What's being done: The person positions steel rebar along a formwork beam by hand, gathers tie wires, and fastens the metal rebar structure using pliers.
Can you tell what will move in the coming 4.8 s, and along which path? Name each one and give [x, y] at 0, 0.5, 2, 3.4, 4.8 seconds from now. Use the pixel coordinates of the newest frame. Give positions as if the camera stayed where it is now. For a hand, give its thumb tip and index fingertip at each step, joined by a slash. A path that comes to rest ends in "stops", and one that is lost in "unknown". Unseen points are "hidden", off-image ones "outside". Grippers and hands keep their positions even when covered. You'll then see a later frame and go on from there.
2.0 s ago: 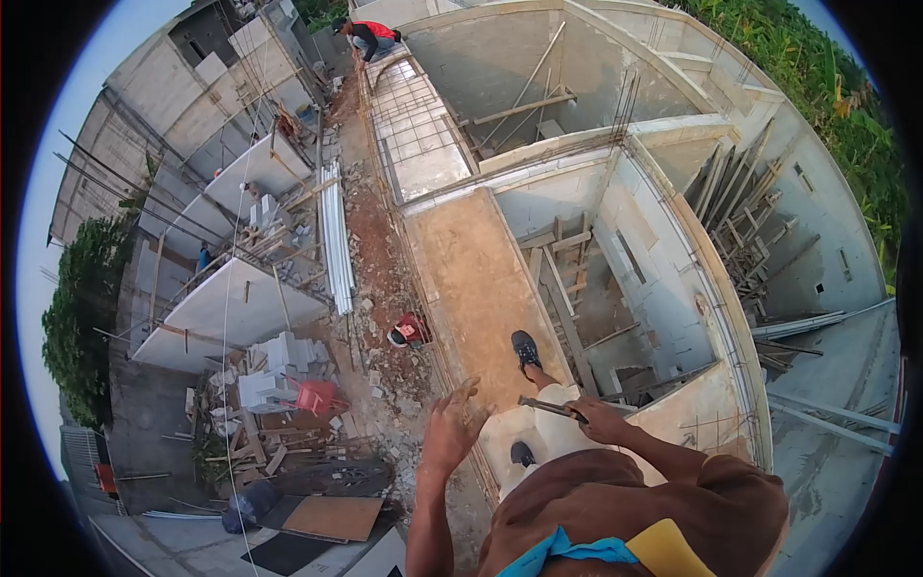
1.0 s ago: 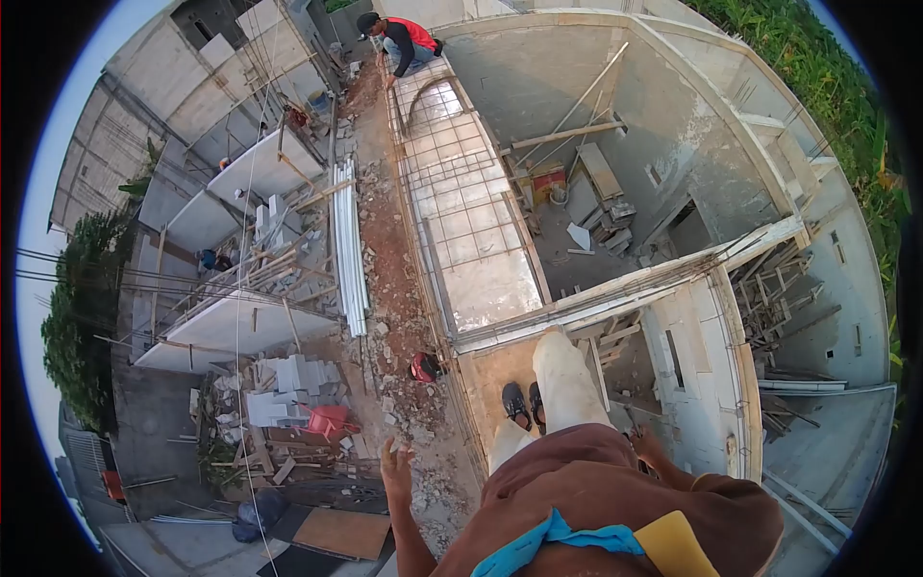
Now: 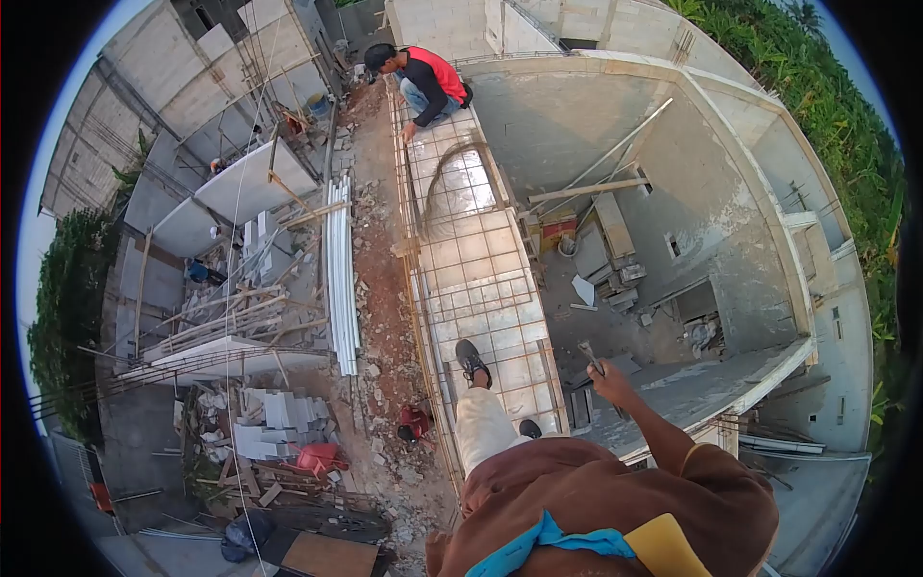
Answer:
steel pincer pliers: [594, 362] [588, 336] [503, 207] [435, 84] [467, 45]
large bundle of tie wire: [438, 169] [438, 169] [438, 157] [350, 80] [380, 17]
left hand: [442, 532]/[436, 524] [302, 263]/[298, 264] [434, 174]/[430, 174] [353, 93]/[362, 87] [315, 61]/[313, 59]
right hand: [590, 367]/[594, 374] [581, 341]/[585, 350] [501, 209]/[507, 206] [428, 85]/[433, 93] [454, 39]/[463, 40]

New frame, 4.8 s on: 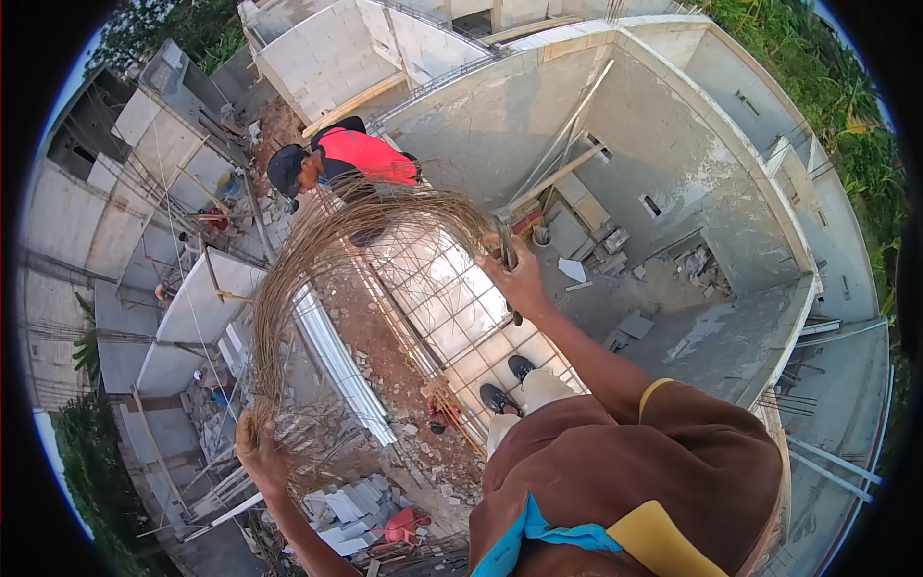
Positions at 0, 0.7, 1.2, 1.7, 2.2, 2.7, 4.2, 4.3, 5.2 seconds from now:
steel pincer pliers: [509, 267] [513, 246] [477, 167] [541, 193] [538, 257] [532, 264] [493, 446] [392, 478] [516, 381]
large bundle of tie wire: [296, 263] [237, 237] [248, 245] [326, 333] [317, 309] [312, 310] [401, 456] [395, 472] [381, 384]
left hand: [266, 424]/[254, 411] [274, 446]/[262, 431] [285, 467]/[272, 452] [302, 478]/[293, 467] [277, 481]/[270, 478] [284, 495]/[273, 488] [383, 477]/[375, 470] [392, 472]/[395, 463] [311, 390]/[329, 372]
right hand: [479, 260]/[488, 243] [490, 221]/[479, 211] [447, 192]/[444, 184] [516, 214]/[524, 199] [503, 260]/[499, 257] [498, 270]/[484, 253] [436, 512]/[428, 499] [378, 535]/[386, 527] [514, 347]/[489, 365]

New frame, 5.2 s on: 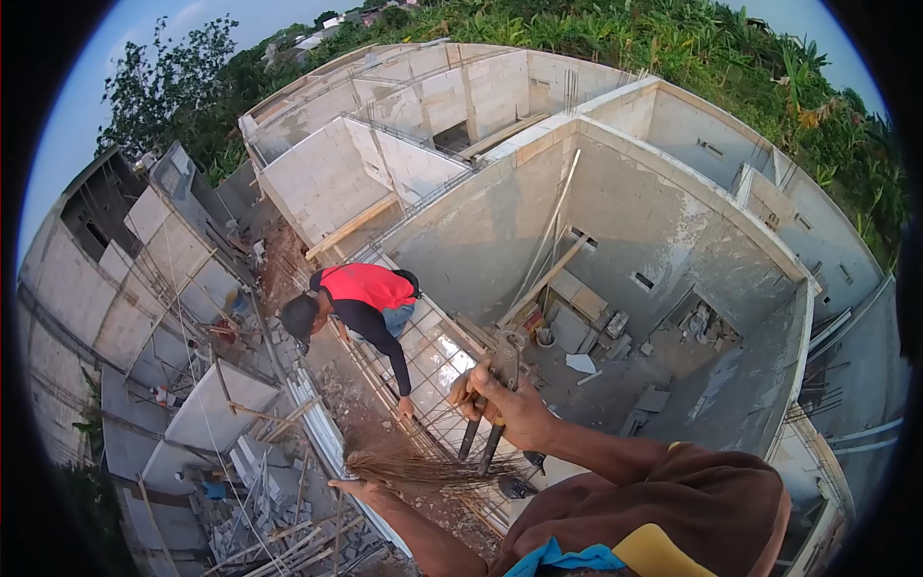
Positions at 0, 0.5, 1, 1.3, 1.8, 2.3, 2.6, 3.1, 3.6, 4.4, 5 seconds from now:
steel pincer pliers: [490, 404] [476, 454] [435, 472] [505, 460] [800, 276] [724, 300] [737, 335] [650, 379] [485, 444] [451, 529] outside
large bundle of tie wire: [397, 469] [405, 483] [382, 487] [333, 515] [251, 572] [366, 477] [455, 422] [470, 397] [470, 397] hidden hidden
few thin tie wire strands: hidden hidden hidden [433, 503] hidden hidden hidden hidden hidden [484, 565] outside
left hand: [331, 474]/[348, 457] [357, 505]/[371, 486] [325, 505]/[334, 494] [272, 524]/[284, 513] outside [361, 471]/[372, 474] [423, 408]/[434, 407] [482, 494]/[478, 505] [467, 559]/[475, 557] outside/[522, 566] outside
right hand: [482, 375]/[469, 397] [469, 427]/[465, 445] [412, 476]/[426, 485] [485, 482]/[496, 485] [814, 223]/[813, 241] [719, 265]/[721, 281] [731, 303]/[734, 318] [637, 368]/[647, 374] [475, 455]/[483, 438] [429, 538]/[438, 529] outside

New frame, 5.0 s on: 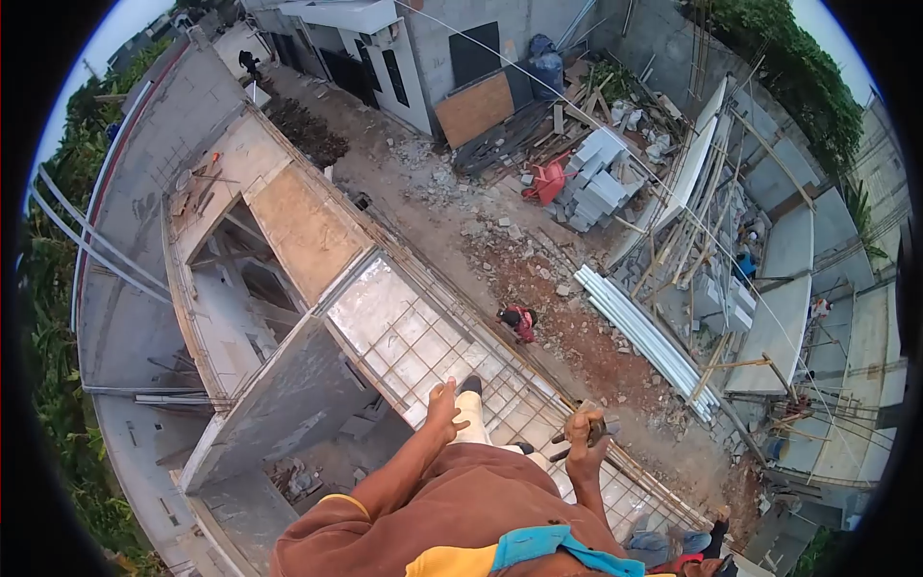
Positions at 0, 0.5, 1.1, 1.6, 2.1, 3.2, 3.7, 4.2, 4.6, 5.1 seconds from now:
steel pincer pliers: [584, 439] [498, 397] [421, 282] [311, 226] [315, 170] [254, 229] [241, 237] [275, 276] [321, 289] [346, 313]
few thin tie wire strands: [508, 418] [398, 384] [274, 359] [185, 285] [150, 185] [248, 116] [281, 139] [308, 201] [335, 271] [342, 259]
left hand: [456, 378]/[449, 387] [334, 350]/[344, 343] [211, 421]/[211, 410] [132, 359]/[130, 356] [107, 191]/[108, 188] [251, 89]/[254, 87] [297, 107]/[300, 107] [328, 161]/[329, 160] [350, 249]/[353, 253] [344, 261]/[341, 266]
right hand: [579, 417]/[577, 427] [484, 375]/[495, 386] [423, 242]/[429, 262] [314, 190]/[314, 202] [302, 159]/[306, 163] [248, 217]/[256, 227] [238, 226]/[241, 238] [269, 265]/[273, 278] [314, 285]/[321, 291] [340, 307]/[350, 311]

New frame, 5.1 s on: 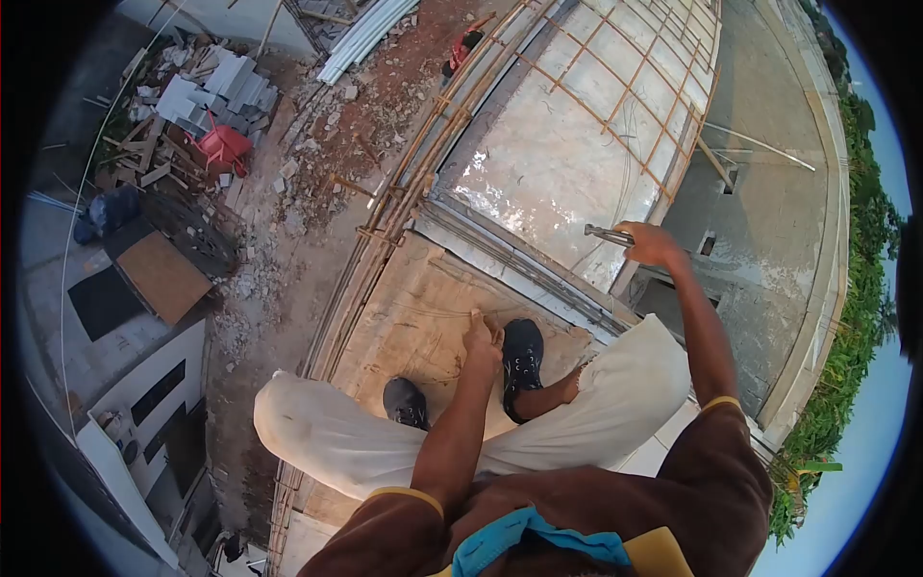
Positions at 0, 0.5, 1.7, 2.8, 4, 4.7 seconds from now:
steel pincer pliers: [617, 237] [551, 169] [558, 173] stops
long rebar cage with bent ends: [326, 353] [326, 353] [326, 353] [317, 327] stops
left hand: [473, 309]/[487, 312] [463, 362]/[456, 367] [325, 339]/[318, 341] [318, 305]/[332, 325] [319, 291]/[335, 312] [308, 285]/[342, 312]
right hand: [623, 248]/[618, 222] [543, 176]/[553, 147] [440, 293]/[432, 279] [441, 280]/[433, 269] [445, 266]/[437, 254] [450, 268]/[443, 256]

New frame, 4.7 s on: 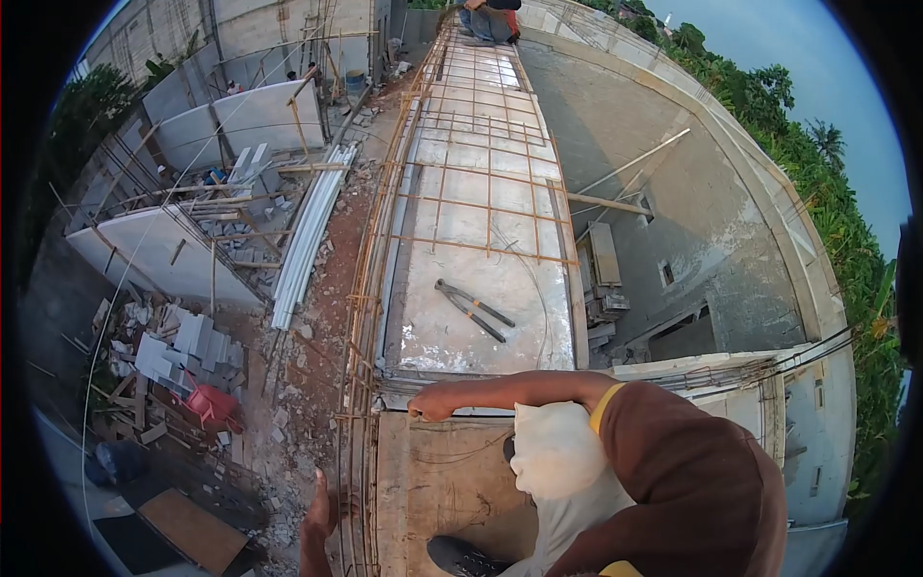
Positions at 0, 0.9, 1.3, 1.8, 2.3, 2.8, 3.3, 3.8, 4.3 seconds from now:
long rebar cage with bent ends: [355, 522] [353, 545] [355, 557] [359, 551] [359, 539] [347, 531] [350, 501] [351, 483] [353, 496]
left hand: [313, 471]/[355, 491] [315, 475]/[354, 491] [314, 478]/[353, 492] [322, 477]/[352, 487] [335, 475]/[351, 483] [344, 462]/[351, 461] [346, 434]/[348, 440] [345, 425]/[346, 430] [338, 420]/[345, 429]
right hand: [425, 421]/[416, 416] [444, 417]/[435, 415] [440, 414]/[432, 413] [440, 414]/[432, 412] [439, 416]/[431, 414] [436, 420]/[428, 416] [444, 411]/[435, 409] [443, 405]/[435, 403] [441, 406]/[432, 402]

